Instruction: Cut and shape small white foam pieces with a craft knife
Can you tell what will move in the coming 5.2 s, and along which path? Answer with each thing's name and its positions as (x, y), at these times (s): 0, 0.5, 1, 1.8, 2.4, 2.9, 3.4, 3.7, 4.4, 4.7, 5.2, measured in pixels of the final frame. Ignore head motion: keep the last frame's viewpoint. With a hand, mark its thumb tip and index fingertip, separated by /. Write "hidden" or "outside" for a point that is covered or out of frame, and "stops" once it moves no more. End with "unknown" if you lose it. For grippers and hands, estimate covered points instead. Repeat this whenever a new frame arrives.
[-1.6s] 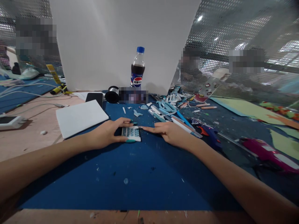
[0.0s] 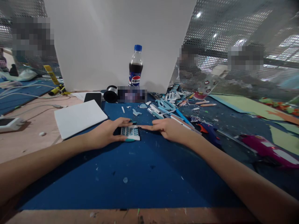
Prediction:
right hand: (160, 128)/(141, 127) (161, 128)/(141, 127) (162, 128)/(141, 127) (167, 125)/(147, 122) (161, 128)/(142, 126) (161, 128)/(140, 126) (163, 129)/(141, 128) (164, 129)/(141, 128) (168, 126)/(147, 124) (162, 128)/(141, 124) (162, 128)/(142, 126)

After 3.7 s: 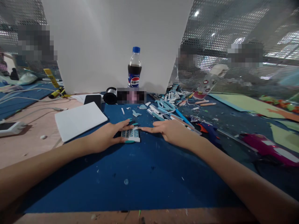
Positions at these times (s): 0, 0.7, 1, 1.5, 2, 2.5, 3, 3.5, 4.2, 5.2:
right hand: (163, 129)/(141, 129) (168, 127)/(147, 125) (161, 129)/(141, 125) (161, 129)/(141, 127) (161, 129)/(141, 127) (161, 130)/(141, 127) (160, 129)/(140, 128) (166, 129)/(143, 128) (161, 131)/(142, 129) (161, 133)/(141, 131)

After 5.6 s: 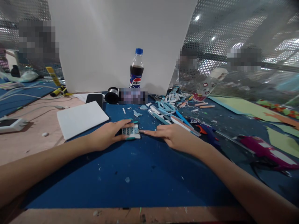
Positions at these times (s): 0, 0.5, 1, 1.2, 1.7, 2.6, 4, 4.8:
right hand: (163, 134)/(142, 131) (163, 134)/(143, 131) (163, 134)/(142, 131) (163, 134)/(141, 132) (163, 134)/(142, 133) (168, 131)/(148, 131) (164, 134)/(142, 132) (166, 131)/(146, 128)

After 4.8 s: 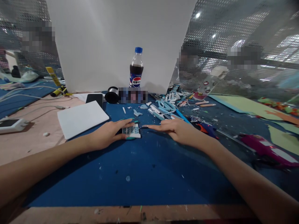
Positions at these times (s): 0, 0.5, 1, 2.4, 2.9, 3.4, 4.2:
left hand: (128, 135)/(134, 119) (128, 135)/(135, 119) (128, 135)/(135, 119) (128, 135)/(135, 120) (128, 134)/(135, 119) (128, 135)/(135, 118) (129, 136)/(134, 112)
right hand: (167, 130)/(147, 128) (162, 133)/(143, 131) (162, 132)/(143, 130) (165, 133)/(140, 131) (168, 132)/(142, 131) (170, 132)/(144, 132) (157, 121)/(152, 111)

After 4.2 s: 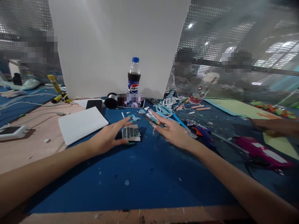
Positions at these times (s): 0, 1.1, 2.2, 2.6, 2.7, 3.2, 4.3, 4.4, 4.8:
green craft knife: hidden (151, 130) (150, 130) (149, 129) (150, 130) (152, 130) (149, 129) (154, 128) (160, 129)
small white foam piece: hidden hidden hidden hidden hidden hidden (144, 132) (148, 128) (150, 124)
left hand: (128, 140)/(132, 117) (130, 146)/(135, 122) (131, 144)/(134, 120) (131, 144)/(134, 120) (131, 144)/(134, 120) (131, 145)/(135, 122) (131, 143)/(134, 123) (131, 142)/(132, 120) (128, 138)/(132, 122)
right hand: (154, 125)/(149, 115) (139, 138)/(143, 135) (138, 140)/(144, 133) (139, 138)/(146, 136) (140, 138)/(147, 136) (140, 138)/(146, 137) (142, 132)/(145, 133) (145, 129)/(147, 130) (150, 122)/(147, 126)

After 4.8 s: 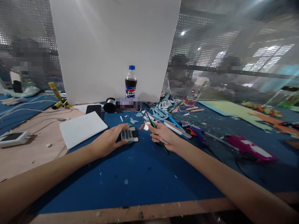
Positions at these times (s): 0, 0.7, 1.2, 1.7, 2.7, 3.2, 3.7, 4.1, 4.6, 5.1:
white foam model with blue pattern: (129, 135) (128, 133) (126, 132) (126, 132) (126, 133) (126, 132) (127, 133) (126, 131) stops
green craft knife: (156, 130) (144, 137) (139, 138) (139, 137) (143, 136) (140, 135) stops
left hand: (127, 140)/(130, 125) (128, 139)/(122, 136) (122, 136)/(122, 137) (124, 139)/(121, 140) (118, 129)/(118, 134) (128, 140)/(127, 120) (127, 139)/(130, 130) (123, 131)/(125, 124) stops
right hand: (146, 124)/(143, 128) (129, 128)/(134, 132) (124, 130)/(130, 132) (124, 133)/(130, 133) (129, 125)/(133, 129) (124, 133)/(133, 133) (123, 135)/(133, 134) (129, 129)/(128, 132) (131, 127)/(128, 129) (131, 127)/(128, 130)

